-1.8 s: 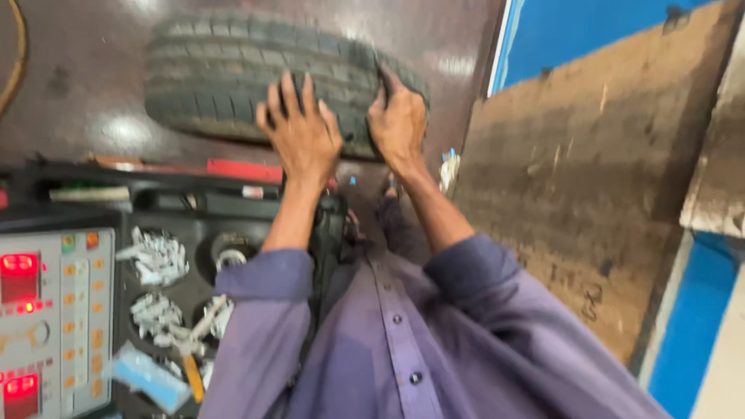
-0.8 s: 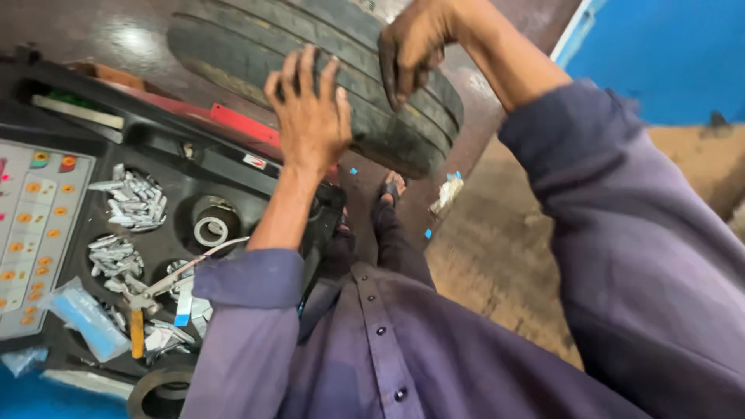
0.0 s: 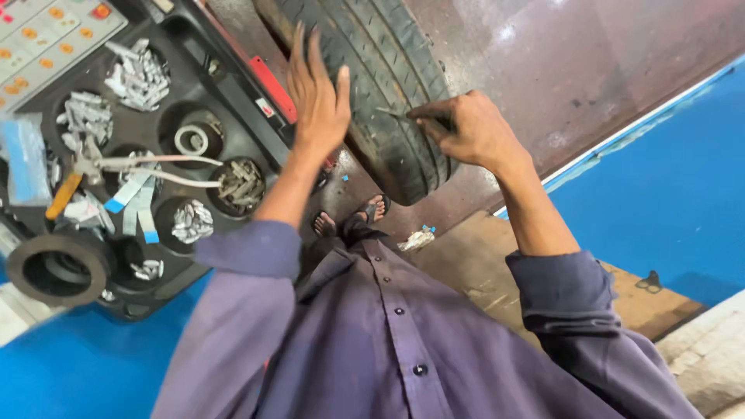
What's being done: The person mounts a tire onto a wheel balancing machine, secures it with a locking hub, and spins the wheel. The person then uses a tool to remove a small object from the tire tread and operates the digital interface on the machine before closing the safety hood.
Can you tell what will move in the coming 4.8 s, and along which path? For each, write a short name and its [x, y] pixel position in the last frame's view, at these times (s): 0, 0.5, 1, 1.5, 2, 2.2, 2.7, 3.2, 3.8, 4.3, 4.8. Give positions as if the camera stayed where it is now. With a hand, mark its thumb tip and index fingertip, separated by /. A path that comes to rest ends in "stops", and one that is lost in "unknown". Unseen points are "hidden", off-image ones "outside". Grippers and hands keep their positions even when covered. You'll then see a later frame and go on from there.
black car tire: [361, 81] [355, 80] [369, 61] [360, 82] [371, 91] [363, 86] [383, 97] [387, 81] [392, 83] [391, 92] [392, 92]
black-handled screwdriver: [419, 118] [359, 45] [388, 47] [371, 56] [357, 72] [403, 77] [395, 67] [357, 3] [397, 8] [413, 92] [385, 70]
left hand: [348, 68]/[319, 30] [400, 107]/[324, 106] [400, 87]/[323, 117] [387, 86]/[324, 131] [379, 126]/[349, 157] [370, 163]/[361, 171] [370, 142]/[351, 159] [362, 115]/[342, 133] [387, 155]/[366, 165] [395, 149]/[380, 172] [388, 132]/[368, 146]
right hand: [427, 129]/[413, 115] [386, 42]/[378, 27] [397, 51]/[375, 56] [408, 36]/[368, 51] [380, 76]/[359, 84] [420, 66]/[395, 81] [426, 41]/[386, 64] outside/[334, 5] [393, 8]/[371, 6] [425, 91]/[405, 98] [406, 64]/[381, 66]

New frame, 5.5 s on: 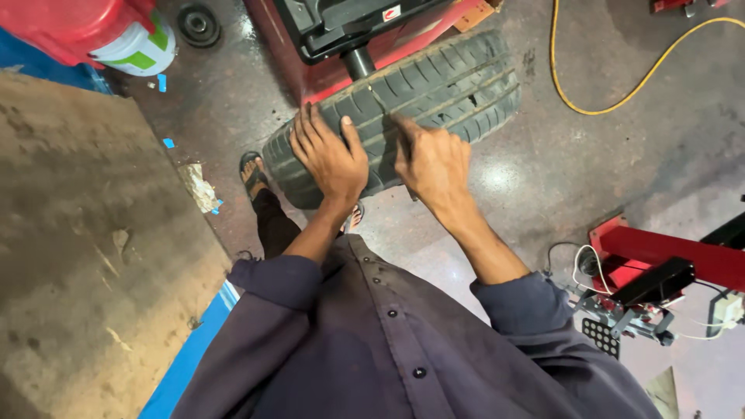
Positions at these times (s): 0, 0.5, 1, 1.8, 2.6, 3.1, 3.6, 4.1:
black car tire: [392, 116] [395, 110] [402, 111] [404, 112] [409, 107] [406, 122] [404, 101] [418, 123]
black-handled screwdriver: [393, 122] [421, 99] [410, 136] [448, 157] [450, 143] [444, 166] [444, 141] [433, 193]
left hand: [346, 120]/[312, 103] [358, 122]/[334, 95] [336, 127]/[308, 105] [344, 138]/[326, 102] [365, 124]/[352, 88] [372, 121]/[364, 86] [376, 108]/[366, 75] [362, 126]/[340, 96]
right hand: [398, 140]/[393, 111] [418, 114]/[418, 85] [416, 153]/[413, 130] [458, 163]/[454, 145] [461, 164]/[446, 142] [449, 180]/[442, 159] [449, 170]/[437, 141] [440, 209]/[438, 190]

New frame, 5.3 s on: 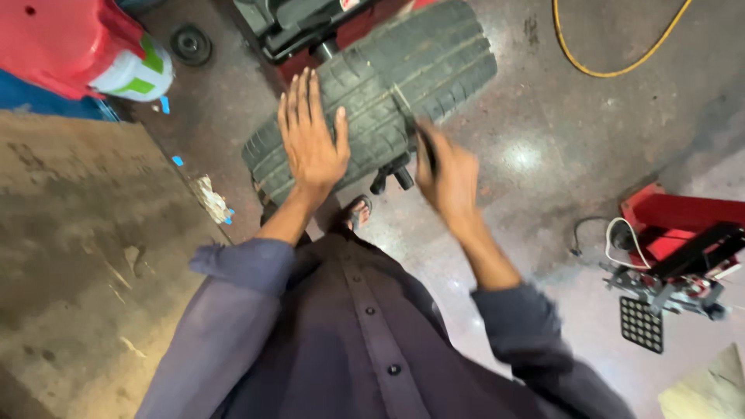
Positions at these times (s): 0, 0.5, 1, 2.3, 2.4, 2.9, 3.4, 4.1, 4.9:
black car tire: [372, 99] [350, 95] [349, 100] [348, 93] [348, 97] [355, 104] [347, 107] [359, 112] [350, 95]
black-handled screwdriver: [417, 128] [399, 68] [406, 99] [386, 139] [381, 140] [352, 171] [377, 146] [407, 144] [401, 128]
left hand: [341, 117]/[310, 80] [338, 105]/[306, 66] [317, 104]/[298, 64] [315, 101]/[288, 76] [309, 104]/[283, 78] [296, 123]/[258, 107] [316, 126]/[269, 107] [319, 126]/[277, 106] [318, 117]/[273, 96]
right hand: [423, 146]/[423, 128] [426, 95]/[396, 61] [401, 94]/[404, 76] [406, 160]/[387, 134] [401, 161]/[378, 137] [366, 185]/[353, 166] [397, 173]/[374, 140] [418, 157]/[407, 135] [422, 153]/[399, 124]

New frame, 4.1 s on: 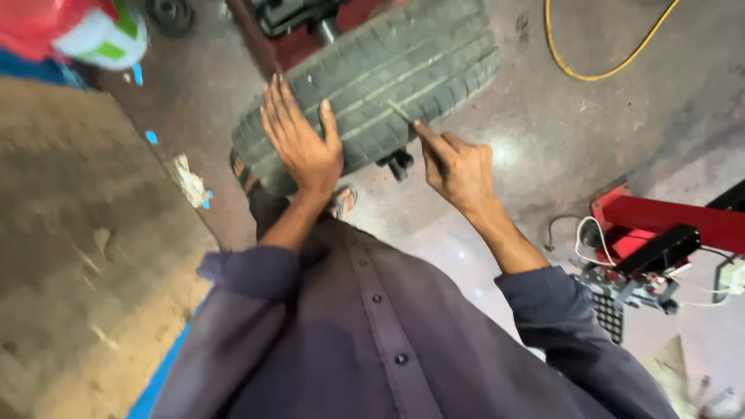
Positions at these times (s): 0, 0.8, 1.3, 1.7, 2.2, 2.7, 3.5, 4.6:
black car tire: [370, 93] [361, 74] [364, 83] [351, 73] [360, 91] [361, 89] [365, 80] [378, 82]
black-handled screwdriver: [419, 130] [413, 113] [358, 88] [356, 75] [402, 68] [416, 120] [427, 105] [444, 92]
left hand: [327, 106]/[283, 81] [327, 95]/[280, 70] [334, 113]/[272, 81] [341, 101]/[280, 71] [316, 123]/[279, 85] [328, 137]/[264, 99] [344, 123]/[282, 82] [345, 116]/[286, 75]
right hand: [428, 144]/[420, 120] [433, 140]/[411, 109] [368, 108]/[358, 81] [365, 122]/[360, 73] [402, 84]/[404, 56] [421, 133]/[421, 115] [453, 129]/[433, 104] [477, 113]/[453, 89]

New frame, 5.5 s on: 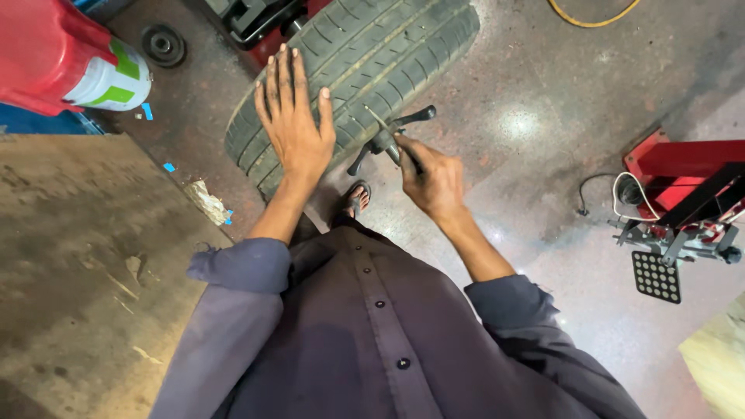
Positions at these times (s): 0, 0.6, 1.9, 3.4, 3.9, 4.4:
black car tire: [352, 79] [354, 76] [354, 77] [359, 73] [354, 76] [366, 59]
black-handled screwdriver: [393, 135] [395, 133] [417, 115] [409, 120] [413, 111] [404, 107]
left hand: [324, 91]/[293, 49] [331, 86]/[309, 45] [312, 86]/[285, 47] [318, 66]/[312, 26] [319, 79]/[293, 40] [314, 72]/[293, 30]
right hand: [402, 148]/[399, 132] [400, 143]/[403, 128] [423, 126]/[419, 110] [410, 126]/[414, 111] [425, 129]/[420, 115] [401, 118]/[404, 100]

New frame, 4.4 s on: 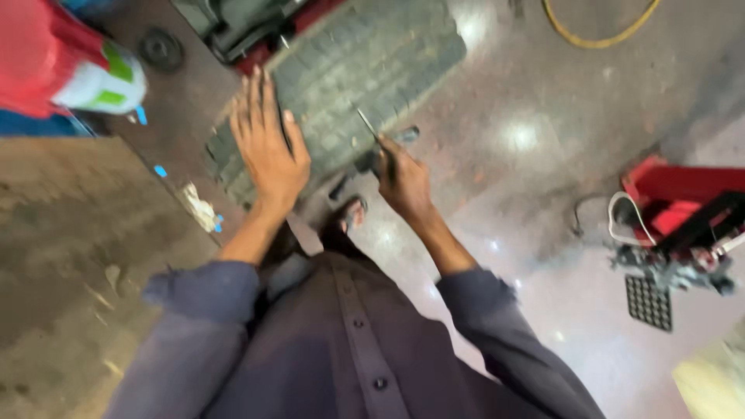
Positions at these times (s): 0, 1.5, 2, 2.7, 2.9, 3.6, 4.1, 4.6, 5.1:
black car tire: [338, 93] [314, 104] [304, 87] [309, 98] [304, 91] [313, 104] [308, 92] [304, 75] [316, 90]
black-handled screwdriver: [378, 140] [363, 71] [344, 56] [360, 132] [349, 120] [351, 153] [376, 128] [378, 111] [349, 124]
left hand: [284, 104]/[262, 63] [276, 116]/[263, 78] [277, 118]/[259, 78] [264, 121]/[230, 89] [263, 116]/[232, 83] [270, 119]/[240, 88] [278, 103]/[249, 68] [285, 96]/[255, 61] [257, 120]/[228, 81]
right hand: [376, 150]/[378, 133] [375, 85]/[368, 64] [363, 92]/[347, 57] [368, 145]/[357, 128] [375, 143]/[358, 122] [364, 170]/[353, 153] [381, 130]/[378, 125] [383, 122]/[378, 111] [357, 137]/[349, 119]

